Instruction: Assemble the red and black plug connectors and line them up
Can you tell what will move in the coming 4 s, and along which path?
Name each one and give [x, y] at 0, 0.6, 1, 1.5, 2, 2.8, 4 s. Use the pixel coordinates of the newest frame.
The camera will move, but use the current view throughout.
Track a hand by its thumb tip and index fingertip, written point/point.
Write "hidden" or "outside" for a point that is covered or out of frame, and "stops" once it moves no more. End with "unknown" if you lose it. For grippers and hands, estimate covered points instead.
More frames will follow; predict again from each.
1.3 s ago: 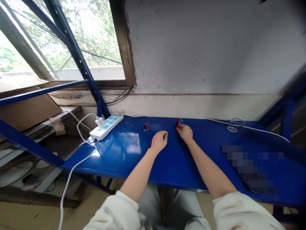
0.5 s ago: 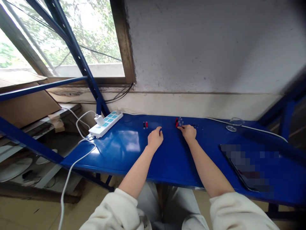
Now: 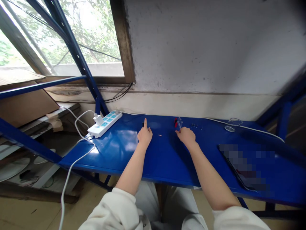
red plug connector: [155, 126] [167, 128] [167, 128] [164, 127] [158, 125] [176, 126] [176, 126]
clear plastic sleeve: hidden hidden hidden [168, 128] [169, 130] [181, 129] [181, 128]
left hand: [149, 129]/[145, 119] [165, 128]/[164, 127] [164, 127]/[164, 128] [160, 124]/[161, 127] [158, 123]/[159, 124] [177, 128]/[176, 128] [144, 124]/[144, 122]
right hand: [177, 131]/[180, 135] [173, 125]/[171, 134] [172, 126]/[171, 132] [169, 129]/[168, 127] [173, 135]/[172, 134] [181, 131]/[181, 131] [172, 132]/[177, 138]

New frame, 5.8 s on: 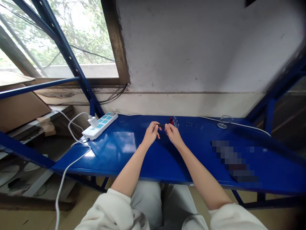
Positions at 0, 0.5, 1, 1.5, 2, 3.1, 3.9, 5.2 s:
black plug connector: [160, 127] [161, 126] [160, 126] [159, 126] [158, 126] [169, 128] [172, 128] [159, 127]
clear plastic sleeve: hidden hidden hidden hidden [163, 128] [178, 130] [178, 130] [166, 131]
left hand: [159, 124]/[160, 125] [157, 124]/[158, 130] [156, 123]/[157, 131] [155, 122]/[156, 132] [157, 123]/[158, 126] [173, 129]/[171, 130] [171, 133]/[174, 127] [159, 127]/[157, 127]
right hand: [166, 124]/[166, 131] [166, 125]/[166, 131] [165, 126]/[164, 130] [165, 127]/[163, 128] [163, 129]/[162, 128] [178, 132]/[179, 132] [177, 133]/[179, 132] [167, 134]/[168, 134]

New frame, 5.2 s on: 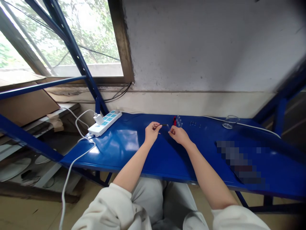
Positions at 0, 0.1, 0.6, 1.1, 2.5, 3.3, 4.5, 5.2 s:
red plug connector: [175, 123] [175, 123] [175, 123] [175, 123] [175, 123] [175, 123] [169, 126] [166, 128]
black plug connector: [163, 125] [162, 126] [160, 126] [161, 126] [143, 124] stops
left hand: [162, 126]/[160, 125] [162, 126]/[160, 125] [163, 127]/[164, 121] [163, 126]/[164, 123] [145, 126]/[143, 127] [147, 126]/[140, 123] [167, 126]/[168, 126] [164, 129]/[164, 129]
right hand: [170, 132]/[171, 133] [170, 133]/[171, 133] [170, 132]/[170, 132] [169, 128]/[169, 127] [169, 128]/[167, 125] [183, 131]/[184, 131] [181, 129]/[180, 130] [182, 128]/[185, 124]

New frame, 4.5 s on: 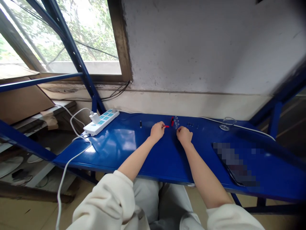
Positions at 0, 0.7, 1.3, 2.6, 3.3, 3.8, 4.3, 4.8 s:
red plug connector: [166, 127] [163, 129] [163, 129] [162, 126] [165, 126] [152, 125] [144, 124] [144, 124]
clear plastic sleeve: hidden [178, 126] [177, 128] [170, 125] [169, 127] hidden hidden hidden
left hand: [165, 127]/[166, 126] [161, 130]/[162, 130] [162, 130]/[162, 129] [160, 127]/[159, 126] [163, 126]/[162, 124] [131, 119]/[132, 120] [130, 121]/[131, 122] [130, 121]/[131, 123]
right hand: [179, 130]/[178, 131] [180, 129]/[183, 125] [177, 129]/[179, 128] [175, 123]/[173, 123] [168, 126]/[167, 126] [151, 128]/[152, 128] [144, 128]/[145, 128] [144, 128]/[145, 127]

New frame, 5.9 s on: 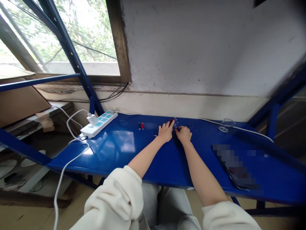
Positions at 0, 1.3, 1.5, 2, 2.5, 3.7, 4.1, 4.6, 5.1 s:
red plug connector: [171, 123] [164, 128] [164, 129] [163, 130] [154, 126] [146, 126] stops
clear plastic sleeve: hidden hidden hidden hidden hidden [174, 125] [175, 124] [183, 123] [180, 123]
left hand: [172, 130]/[174, 121] [162, 129]/[162, 127] [163, 130]/[163, 128] [163, 131]/[163, 128] [138, 119]/[142, 121] [162, 129]/[162, 134] [161, 130]/[162, 135] [170, 133]/[173, 122] [170, 125]/[171, 124]
right hand: [176, 129]/[178, 128] [170, 132]/[170, 133] [169, 131]/[169, 132] [164, 133]/[164, 133] [153, 129]/[153, 129] [173, 129]/[174, 130] [174, 126]/[175, 125] [179, 129]/[179, 130] [178, 129]/[179, 129]

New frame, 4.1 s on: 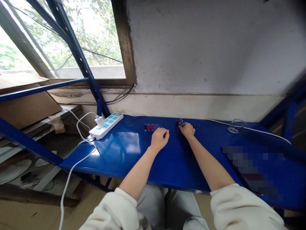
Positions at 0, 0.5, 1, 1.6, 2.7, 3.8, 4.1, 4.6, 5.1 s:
black plug connector: [177, 125] [177, 124] [177, 123] [168, 127] [167, 133] [156, 127] stops
clear plastic sleeve: [181, 125] [190, 124] [186, 124] [175, 128] [171, 133] hidden hidden hidden hidden
left hand: [168, 131]/[169, 136] [177, 134]/[180, 123] [176, 126]/[177, 125] [168, 127]/[167, 126] [168, 134]/[169, 132] [148, 124]/[152, 127] [148, 124]/[152, 127] [165, 131]/[165, 137] [165, 131]/[165, 137]
right hand: [180, 126]/[181, 126] [186, 130]/[186, 131] [185, 130]/[186, 130] [177, 132]/[178, 132] [171, 135]/[171, 135] [156, 130]/[157, 130] [156, 130]/[157, 129] [179, 125]/[182, 126] [175, 123]/[177, 123]

